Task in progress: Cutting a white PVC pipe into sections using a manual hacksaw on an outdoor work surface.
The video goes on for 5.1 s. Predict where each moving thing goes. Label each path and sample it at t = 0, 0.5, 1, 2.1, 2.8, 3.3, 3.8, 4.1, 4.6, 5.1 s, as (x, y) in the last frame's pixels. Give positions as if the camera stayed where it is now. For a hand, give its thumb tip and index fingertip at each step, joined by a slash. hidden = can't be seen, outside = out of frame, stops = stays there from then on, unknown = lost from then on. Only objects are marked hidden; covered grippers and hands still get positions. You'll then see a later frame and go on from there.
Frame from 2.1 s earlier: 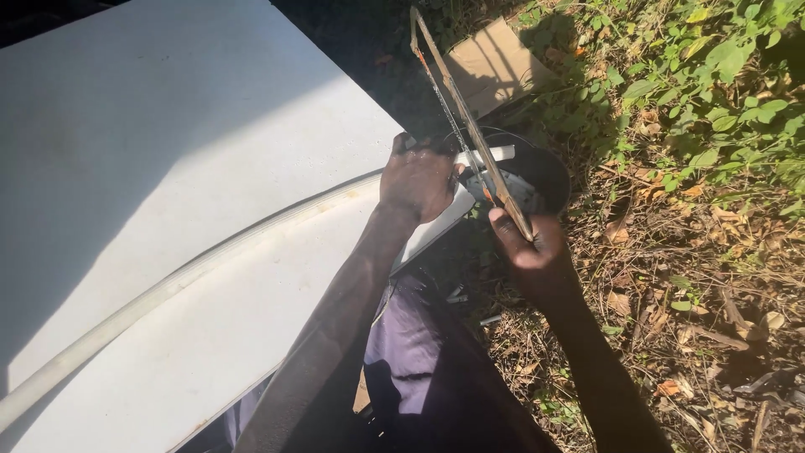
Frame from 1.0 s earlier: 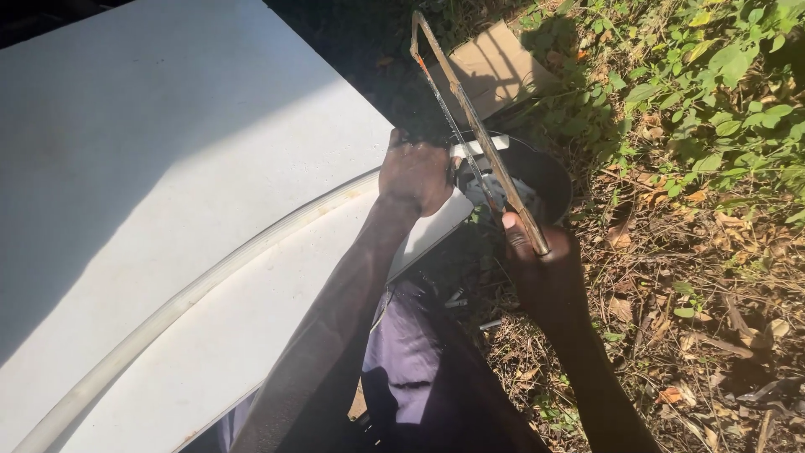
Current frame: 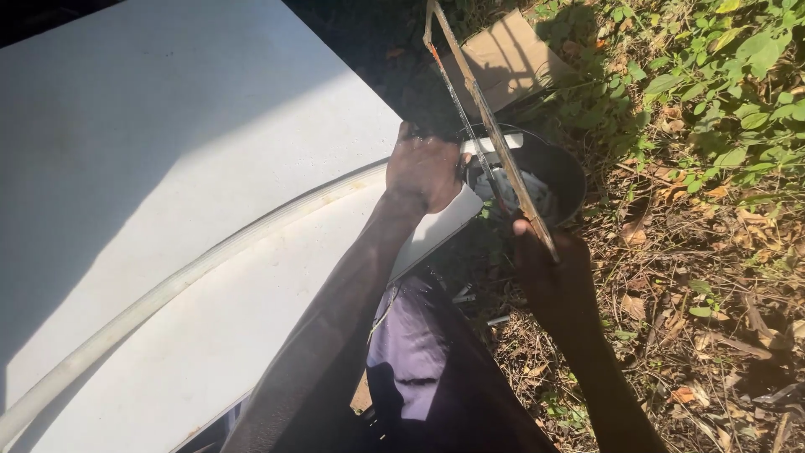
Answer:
metal hacksaw: (484, 130) (488, 131) (483, 129) (480, 139) (499, 180) (489, 191) (484, 188) (480, 126) (479, 111) (485, 117)
right hand: (524, 244)/(518, 287) (518, 242)/(517, 288) (510, 229)/(530, 275) (506, 229)/(504, 267) (525, 279)/(533, 326) (507, 295)/(509, 335) (499, 289)/(490, 321) (497, 258)/(487, 286) (493, 244)/(487, 275) (499, 241)/(489, 273)

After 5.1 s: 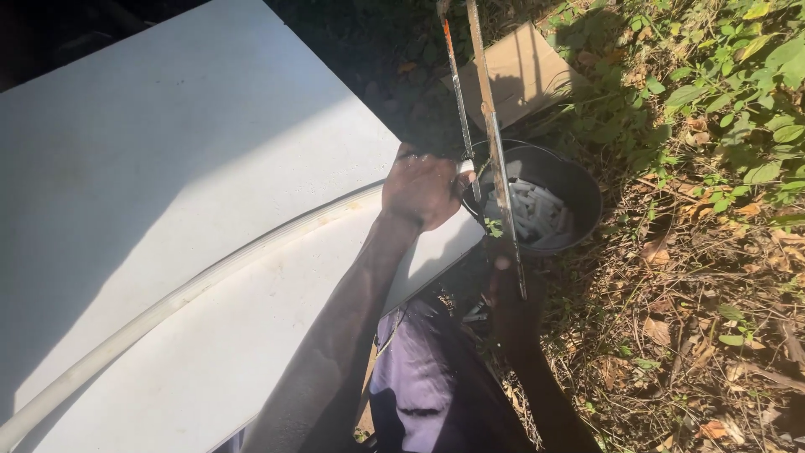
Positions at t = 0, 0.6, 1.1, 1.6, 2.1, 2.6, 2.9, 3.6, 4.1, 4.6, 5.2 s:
metal hacksaw: (489, 138) (414, 118) (513, 60) (459, 73) (469, 113) (571, 69) (582, 93) (569, 138) (493, 158) (471, 171) (471, 170)
long white PVC pipe: (249, 254) (242, 255) (238, 241) (238, 232) (241, 243) (242, 244) (244, 241) (242, 246) (233, 254) (237, 259) (237, 259)
left hand: (467, 175)/(442, 196) (477, 181)/(469, 161) (471, 179)/(474, 161) (462, 181)/(462, 168) (463, 178)/(456, 181) (468, 173)/(456, 176) (469, 175)/(455, 179) (453, 174)/(449, 166) (458, 175)/(445, 183) (454, 169)/(424, 203) (453, 168)/(430, 194)
right hand: (505, 267)/(496, 300) (479, 196)/(504, 239) (519, 167)/(513, 164) (472, 180)/(477, 156) (488, 189)/(501, 180) (575, 114)/(585, 122) (611, 156)/(610, 174) (613, 262)/(603, 249) (538, 279)/(531, 337) (514, 286)/(502, 295) (508, 284)/(519, 330)

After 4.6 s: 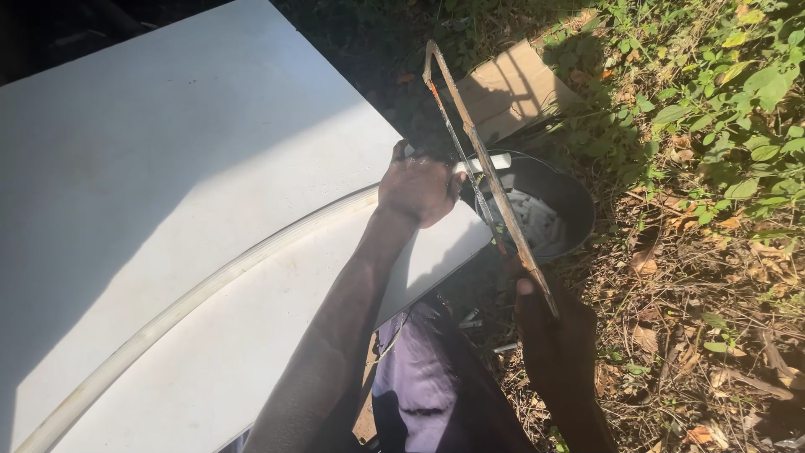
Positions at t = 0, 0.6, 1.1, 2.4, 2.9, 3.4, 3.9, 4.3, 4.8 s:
metal hacksaw: (485, 176) (485, 176) (489, 176) (499, 179) (500, 177) (500, 178) (501, 180) (505, 183) (500, 173)
long white PVC pipe: (252, 255) (251, 256) (259, 257) (265, 254) (267, 253) stops
left hand: (464, 175)/(433, 207) (463, 175)/(439, 199) (466, 173)/(441, 194) (458, 179)/(445, 191) (471, 172)/(441, 196) (470, 170)/(443, 195) (468, 172)/(443, 197) (469, 170)/(440, 201) (464, 176)/(445, 196)
right hand: (525, 285)/(511, 295) (519, 283)/(528, 328) (523, 282)/(529, 324) (539, 286)/(548, 336) (535, 286)/(545, 341) (540, 287)/(547, 339) (541, 285)/(551, 339) (542, 294)/(558, 346) (533, 277)/(527, 324)

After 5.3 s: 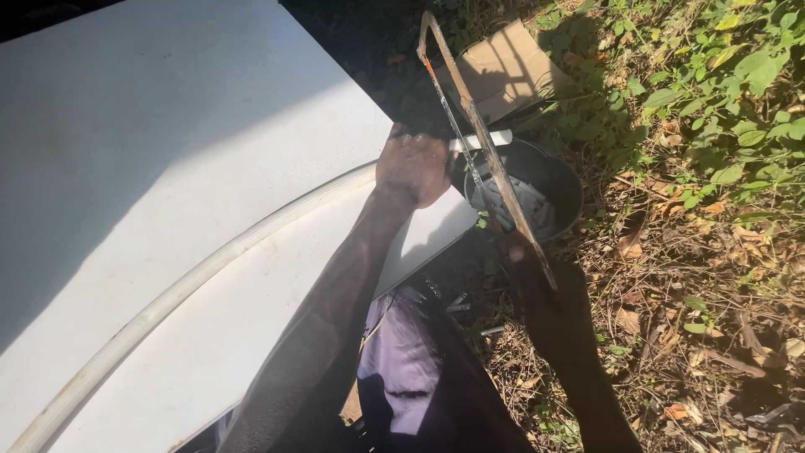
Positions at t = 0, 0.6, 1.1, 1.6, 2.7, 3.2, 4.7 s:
metal hacksaw: (482, 151) (488, 167) (474, 125) (494, 173) (492, 164) (492, 155) (492, 178)
left hand: (454, 159)/(435, 181) (448, 163)/(435, 183) (442, 169)/(436, 171) (449, 154)/(430, 172) (439, 165)/(435, 177) (434, 169)/(439, 172) (441, 164)/(440, 167)
right hand: (520, 259)/(520, 308) (523, 271)/(526, 321) (507, 219)/(511, 258) (534, 275)/(535, 328) (530, 269)/(537, 326) (515, 274)/(530, 280) (521, 283)/(525, 329)

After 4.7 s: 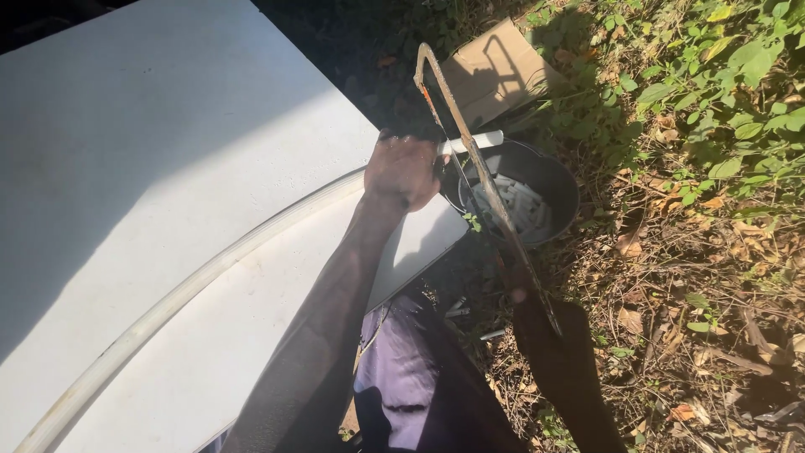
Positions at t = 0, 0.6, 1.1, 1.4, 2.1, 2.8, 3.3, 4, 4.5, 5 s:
metal hacksaw: (482, 185) (477, 185) (483, 208) (466, 152) (479, 195) (489, 165) (486, 147) (509, 148) (501, 134) (469, 158)
long white PVC pipe: (245, 245) (244, 242) (250, 244) (245, 244) (247, 243) (251, 244) (238, 237) (233, 244) (236, 244) (226, 249)
left hand: (430, 172)/(430, 175) (440, 167)/(424, 182) (434, 172)/(426, 174) (432, 171)/(432, 167) (432, 172)/(423, 181) (427, 173)/(425, 175) (430, 176)/(433, 171) (445, 164)/(430, 172) (438, 162)/(431, 162) (437, 164)/(429, 160)
right hand: (515, 293)/(521, 340) (507, 306)/(516, 329) (515, 321)/(501, 337) (497, 266)/(506, 272) (508, 308)/(502, 316) (527, 251)/(541, 307) (555, 256)/(563, 309) (544, 218)/(533, 267) (519, 242)/(512, 283) (498, 262)/(488, 309)

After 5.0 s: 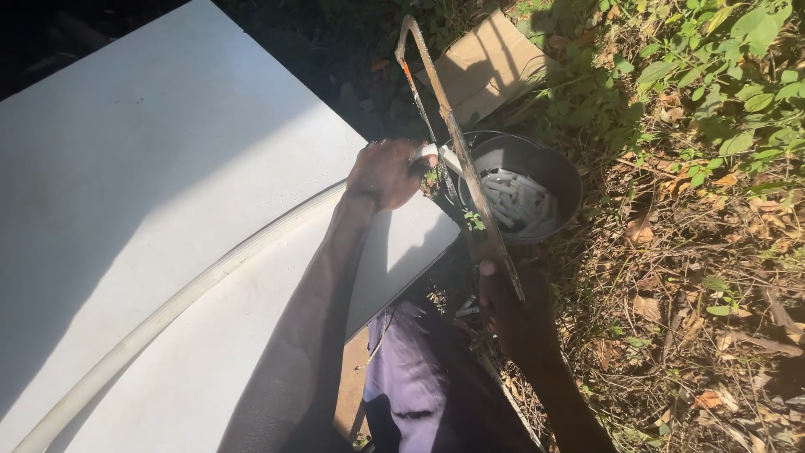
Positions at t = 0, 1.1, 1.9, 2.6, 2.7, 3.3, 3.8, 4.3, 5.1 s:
metal hacksaw: (458, 157) (438, 84) (449, 98) (585, 140) (592, 158) (547, 146) (448, 166) (446, 170) (441, 172)
long white PVC pipe: (226, 266) (215, 233) (213, 245) (216, 245) (225, 244) (229, 262) (229, 275) stops
short white PVC pipe piece: (450, 160) (452, 178) (469, 187) hidden hidden hidden hidden hidden hidden
left hand: (429, 165)/(422, 162) (429, 175)/(427, 171) (432, 176)/(421, 175) (443, 172)/(424, 180) (449, 170)/(431, 180) (416, 169)/(420, 155) (422, 156)/(409, 178) (423, 164)/(403, 188) (422, 158)/(401, 192)
right hand: (495, 261)/(488, 308) (484, 187)/(461, 178) (464, 209)/(486, 215) (600, 203)/(593, 215) (608, 225)/(602, 232) (575, 255)/(545, 277) (491, 272)/(493, 317) (491, 281)/(500, 320) (487, 280)/(504, 330)

